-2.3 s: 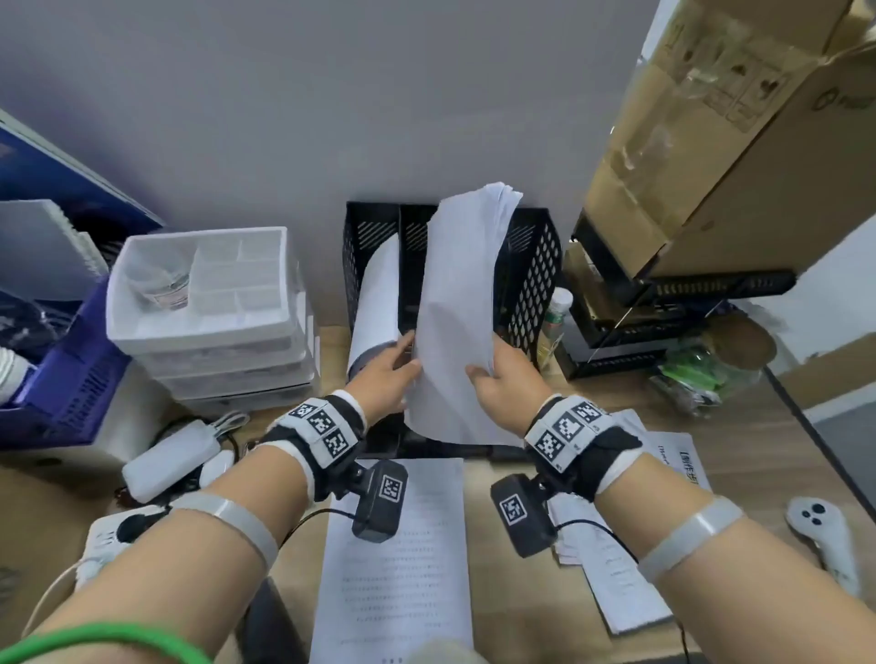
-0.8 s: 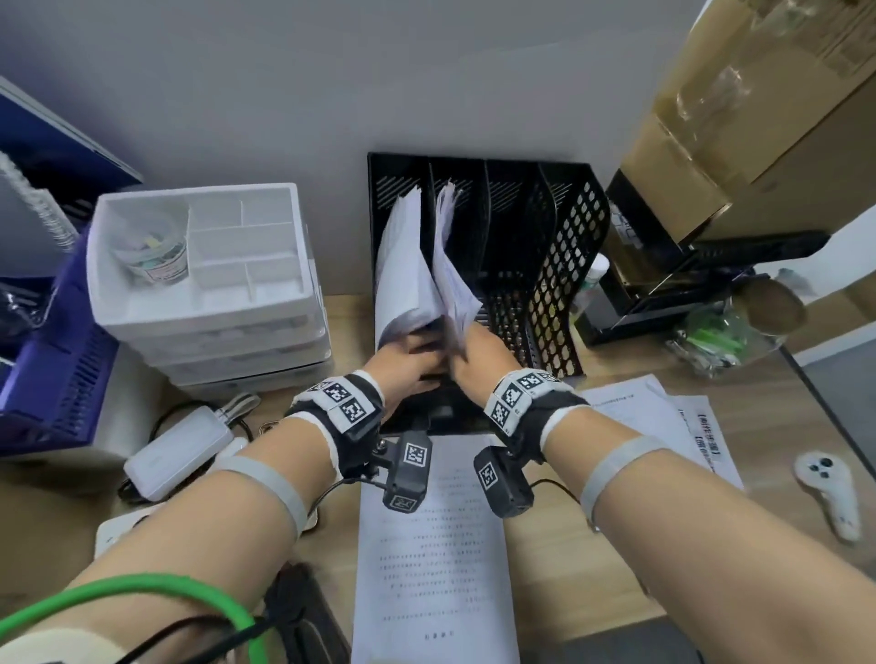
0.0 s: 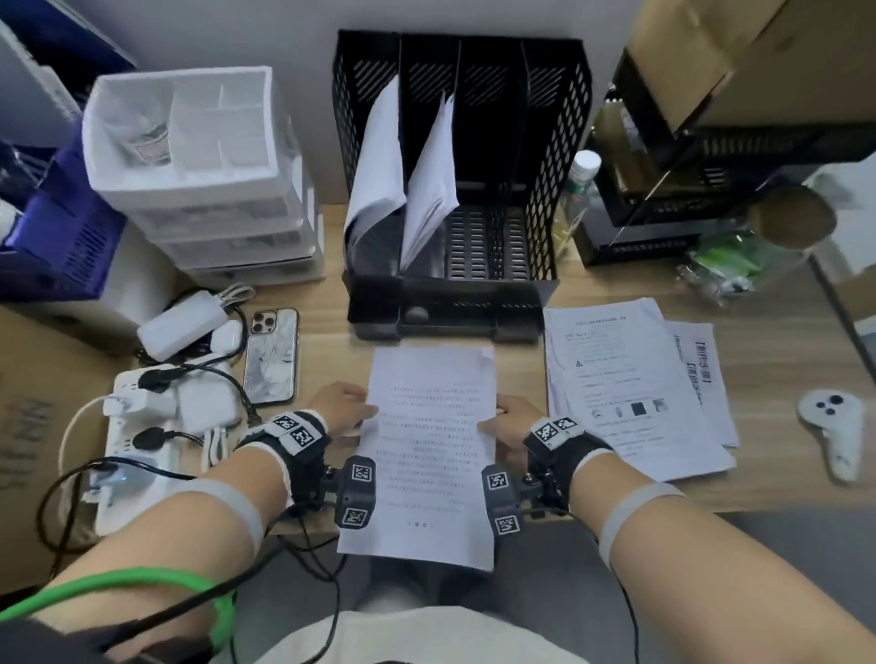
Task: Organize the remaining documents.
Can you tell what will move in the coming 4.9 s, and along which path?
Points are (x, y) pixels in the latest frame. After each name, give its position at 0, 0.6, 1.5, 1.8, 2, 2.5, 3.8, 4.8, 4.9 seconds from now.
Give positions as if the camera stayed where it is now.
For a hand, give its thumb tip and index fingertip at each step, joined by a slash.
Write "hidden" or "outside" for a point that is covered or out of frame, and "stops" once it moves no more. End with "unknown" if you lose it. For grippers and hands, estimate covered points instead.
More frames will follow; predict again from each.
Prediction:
printed document with small title: (427, 452) (584, 395) (642, 415) (621, 414) (617, 423) (664, 362) (625, 462) (600, 279) (603, 274)
printed sheets with QR codes: (623, 387) (623, 387) (572, 340) (562, 335) (559, 337) (639, 250) (555, 331) hidden hidden
left hand: (376, 411)/(363, 396) (540, 339)/(554, 341) (588, 419)/(587, 403) (565, 418)/(570, 401) (548, 424)/(562, 414) (643, 349)/(618, 324) (534, 317)/(531, 315) (588, 229)/(601, 221) (590, 240)/(595, 232)
right hand: (484, 428)/(475, 417) (629, 328)/(636, 288) (706, 417)/(692, 401) (680, 418)/(712, 387) (679, 429)/(676, 415) (744, 368)/(738, 342) (689, 373)/(686, 369) (657, 281)/(658, 269) (657, 280)/(651, 278)

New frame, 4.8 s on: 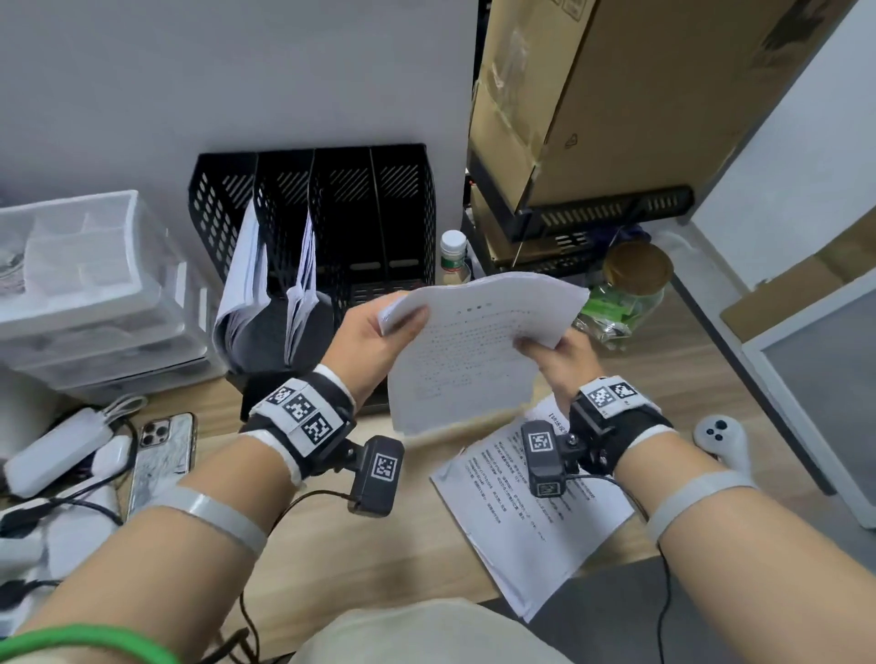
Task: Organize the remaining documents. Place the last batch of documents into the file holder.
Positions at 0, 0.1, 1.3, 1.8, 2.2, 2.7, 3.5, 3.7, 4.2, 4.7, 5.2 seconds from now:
printed document with small title: (468, 349) (469, 345) (446, 262) (417, 235) (378, 215) (358, 210) (365, 276) stops
printed document with bold heading: (531, 509) (531, 509) (531, 509) (531, 509) (531, 509) (531, 509) (531, 509) (536, 485) (523, 492) (504, 502) (529, 435)
left hand: (427, 313)/(440, 304) (429, 324)/(436, 315) (414, 340)/(416, 360) (359, 353)/(344, 308) (334, 214)/(308, 183) (290, 220)/(300, 223) (451, 395)/(459, 394) (465, 465)/(466, 438) (465, 477)/(458, 467) (445, 498)/(435, 465) (481, 452)/(520, 426)
right hand: (519, 345)/(520, 333) (517, 344)/(515, 343) (415, 410)/(426, 313) (395, 304)/(401, 280) (359, 288)/(364, 253) (353, 325)/(365, 300) (523, 468)/(533, 454) (562, 559)/(588, 552) (556, 548)/(555, 554) (547, 546)/(547, 546) (502, 396)/(507, 413)

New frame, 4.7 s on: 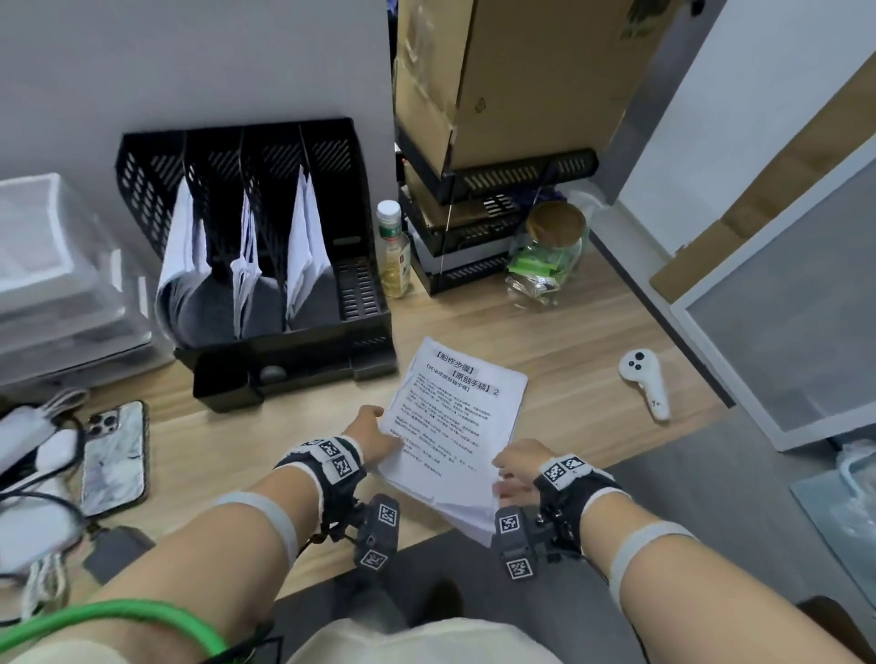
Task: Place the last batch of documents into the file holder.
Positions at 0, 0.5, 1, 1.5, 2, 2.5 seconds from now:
printed document with bold heading: (452, 431) (461, 357) (368, 192) (376, 173) (423, 208) (405, 175)
left hand: (400, 441)/(389, 417) (424, 384)/(456, 356) (389, 325)/(341, 253) (366, 298)/(346, 235) (360, 266)/(341, 227) (358, 235)/(344, 217)
right hand: (495, 469)/(495, 470) (439, 333)/(446, 350) (367, 230)/(362, 214) (356, 223)/(363, 229) (396, 248)/(395, 244) (372, 214)/(371, 204)

